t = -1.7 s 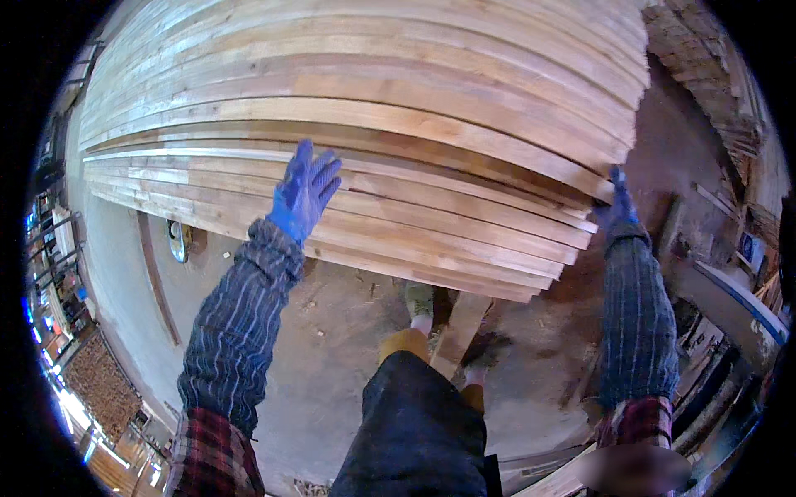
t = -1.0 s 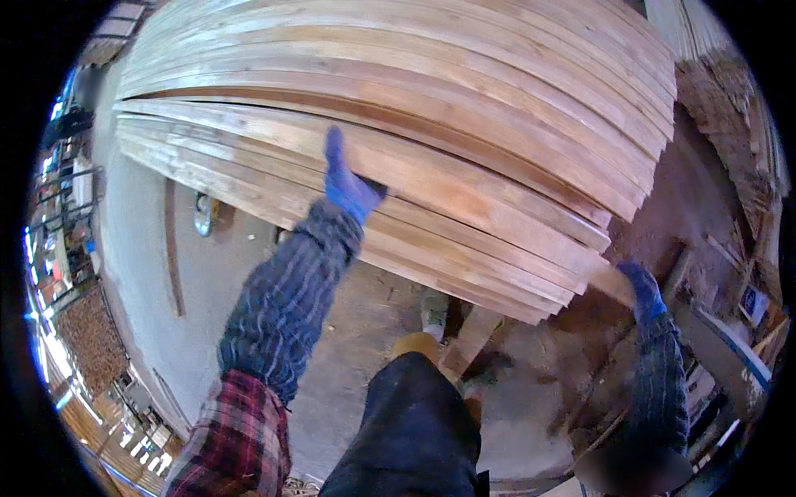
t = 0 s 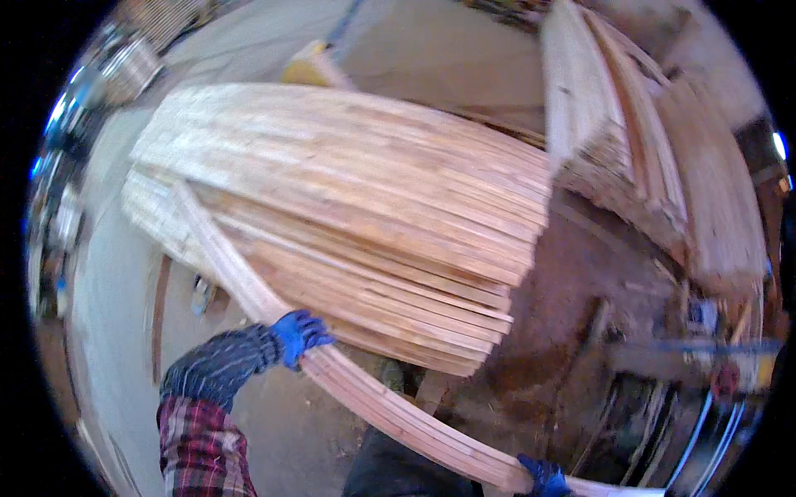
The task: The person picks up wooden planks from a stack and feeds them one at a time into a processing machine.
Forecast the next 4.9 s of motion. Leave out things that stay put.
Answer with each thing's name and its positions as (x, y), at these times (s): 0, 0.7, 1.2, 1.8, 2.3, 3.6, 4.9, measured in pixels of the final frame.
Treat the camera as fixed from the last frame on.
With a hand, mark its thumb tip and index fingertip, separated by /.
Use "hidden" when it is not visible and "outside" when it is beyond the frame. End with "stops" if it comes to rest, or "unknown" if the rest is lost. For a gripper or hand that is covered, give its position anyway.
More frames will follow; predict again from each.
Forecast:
bundle of long wooden planks: (367, 398) outside outside (560, 491) outside outside hidden
left hand: (297, 367)/(328, 338) (430, 496)/(461, 464) outside (406, 476)/(414, 443) outside outside/(527, 478) (310, 324)/(327, 327)
right hand: (512, 495)/(521, 460) outside/(610, 490) outside/(566, 492) (581, 489)/(596, 481) outside (555, 464)/(560, 441) (479, 377)/(474, 380)

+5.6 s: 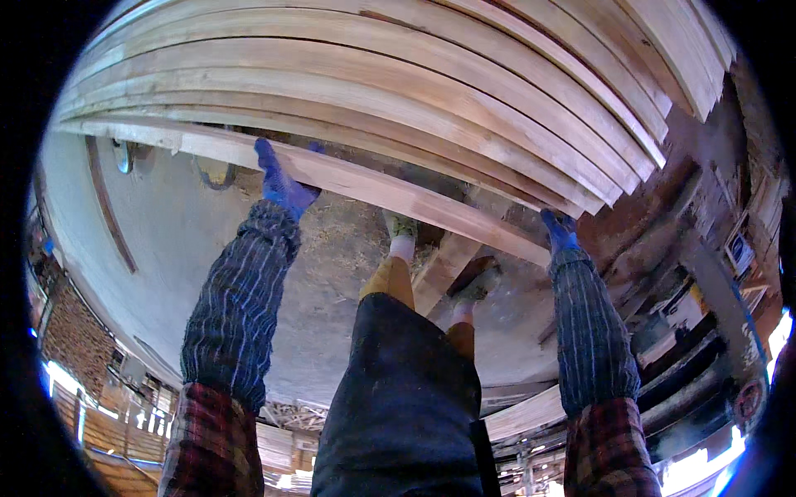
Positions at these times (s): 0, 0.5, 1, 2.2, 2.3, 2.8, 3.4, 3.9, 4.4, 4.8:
bundle of long wooden planks: (321, 171) (316, 190) (211, 235) (470, 471) (490, 460) (571, 483) (577, 484) (604, 476) outside outside
left hand: (258, 143)/(296, 142) (216, 163)/(275, 159) (166, 253)/(212, 203) (278, 387)/(313, 339) (289, 391)/(317, 344) outside outside outside outside outside
right hand: (546, 210)/(553, 204) (578, 245)/(558, 246) (553, 310)/(542, 291) outside/(579, 487) outside/(575, 482) (608, 465)/(637, 470) (591, 456)/(619, 459) (644, 446)/(662, 447) (582, 485)/(604, 491) (621, 461)/(647, 463)

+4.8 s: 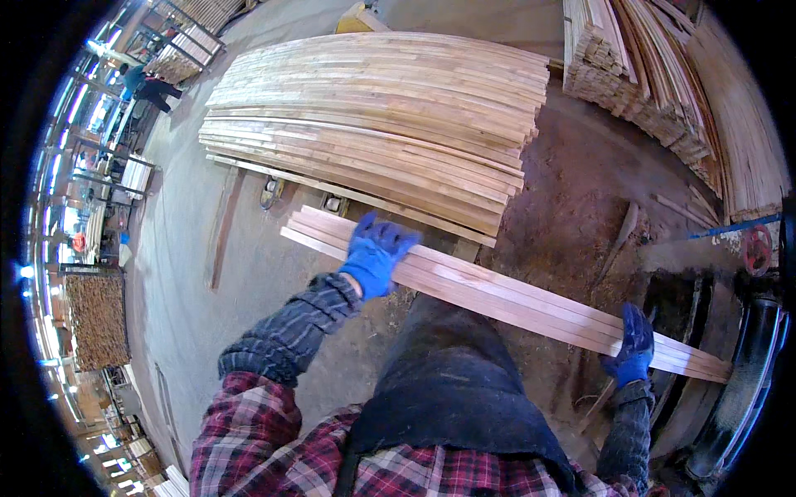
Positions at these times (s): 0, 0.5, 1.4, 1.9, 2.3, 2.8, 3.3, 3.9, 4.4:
bundle of long wooden planks: (504, 299) (564, 326) hidden hidden hidden hidden hidden hidden hidden
bundle of long wooden planks: hidden hidden (365, 181) (372, 184) (375, 182) (336, 185) (350, 182) (441, 267) (534, 292)
left hand: (394, 286)/(417, 236) (443, 303)/(471, 256) (383, 224)/(387, 229) (366, 178)/(379, 187) (365, 180)/(383, 184) (389, 209)/(403, 212) (347, 213)/(364, 195) (353, 244)/(367, 217) (485, 297)/(512, 247)
right hand: (606, 346)/(621, 309) (577, 346)/(587, 303) (502, 255)/(508, 248) (510, 246)/(518, 245) (520, 241)/(519, 242) (377, 209)/(377, 208) (457, 254)/(467, 242) (539, 341)/(542, 290) (552, 320)/(569, 275)

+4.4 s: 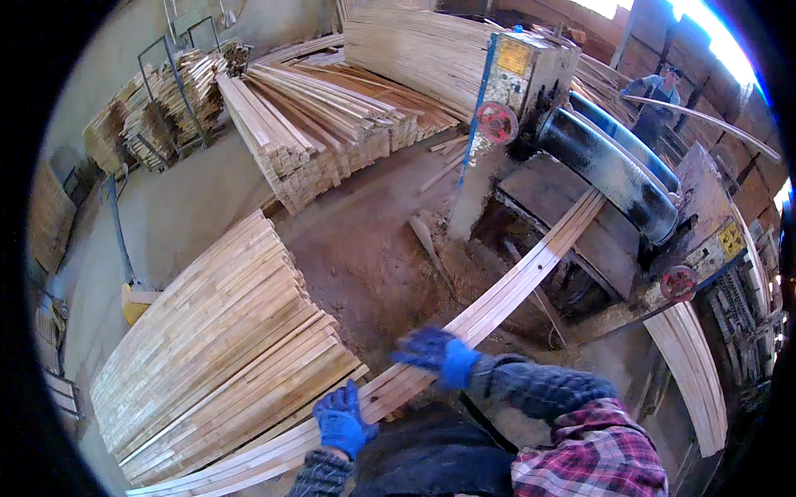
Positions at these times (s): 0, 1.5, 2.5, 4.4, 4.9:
bundle of long wooden planks: (396, 386) (393, 416) (364, 407) hidden hidden
bundle of long wooden planks: hidden hidden hidden (286, 458) (349, 440)
left hand: (378, 425)/(349, 385) outside/(277, 465) (401, 436)/(379, 397) (299, 438)/(303, 428) (275, 476)/(279, 459)
right hand: (430, 380)/(395, 355) (467, 381)/(415, 367) (398, 357)/(383, 339) (276, 443)/(278, 434) (370, 416)/(352, 394)

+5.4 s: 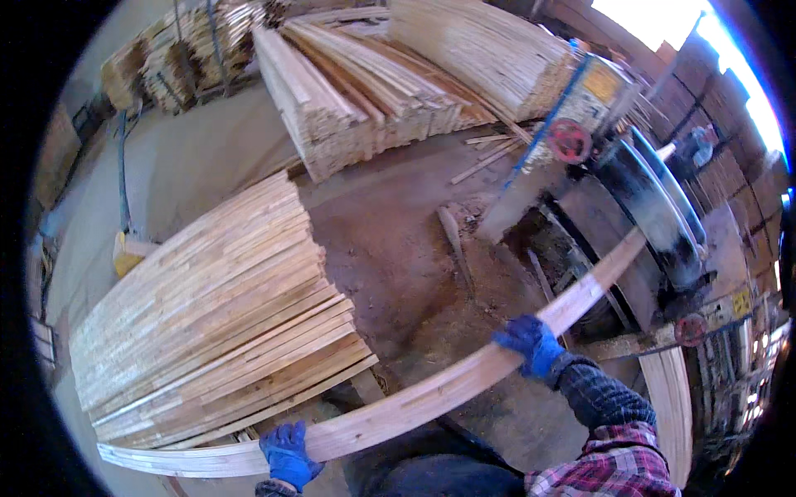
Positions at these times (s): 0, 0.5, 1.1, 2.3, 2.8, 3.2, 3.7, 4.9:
bundle of long wooden planks: (404, 410) (425, 372) (384, 398) (433, 376) (497, 361) (557, 304) hidden hidden
bundle of long wooden planks: hidden hidden hidden hidden hidden (220, 375) (232, 373) (205, 396)
left hand: (322, 460)/(300, 425) (439, 404)/(423, 358) (344, 464)/(317, 424) (349, 469)/(313, 430) (417, 443)/(399, 401) (256, 397)/(262, 398) (218, 388)/(233, 387) (282, 422)/(272, 401)
right hand: (518, 363)/(495, 336) (480, 376)/(446, 345) (544, 332)/(517, 313) (491, 374)/(464, 343) (379, 344)/(367, 321) (379, 323)/(383, 320) (360, 312)/(368, 313) (312, 417)/(311, 401)

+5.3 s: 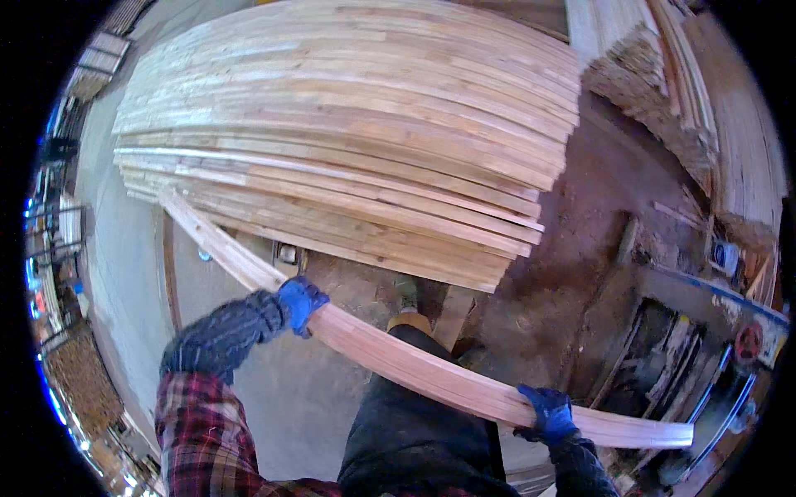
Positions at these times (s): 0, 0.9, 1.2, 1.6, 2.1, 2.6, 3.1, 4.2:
bundle of long wooden planks: (417, 370) outside outside outside outside outside outside hidden
left hand: (306, 338)/(322, 305) (539, 456)/(572, 428) (470, 462)/(507, 453) (443, 447)/(462, 418) (456, 466)/(489, 455) (414, 454)/(432, 427) (528, 467)/(562, 440) (343, 185)/(331, 166)
right hand: (517, 434)/(524, 390) (579, 449)/(598, 438) (601, 446)/(617, 433) (603, 440)/(623, 429) (567, 456)/(572, 448) (616, 434)/(638, 415) (580, 399)/(588, 368) (537, 236)/(546, 235)

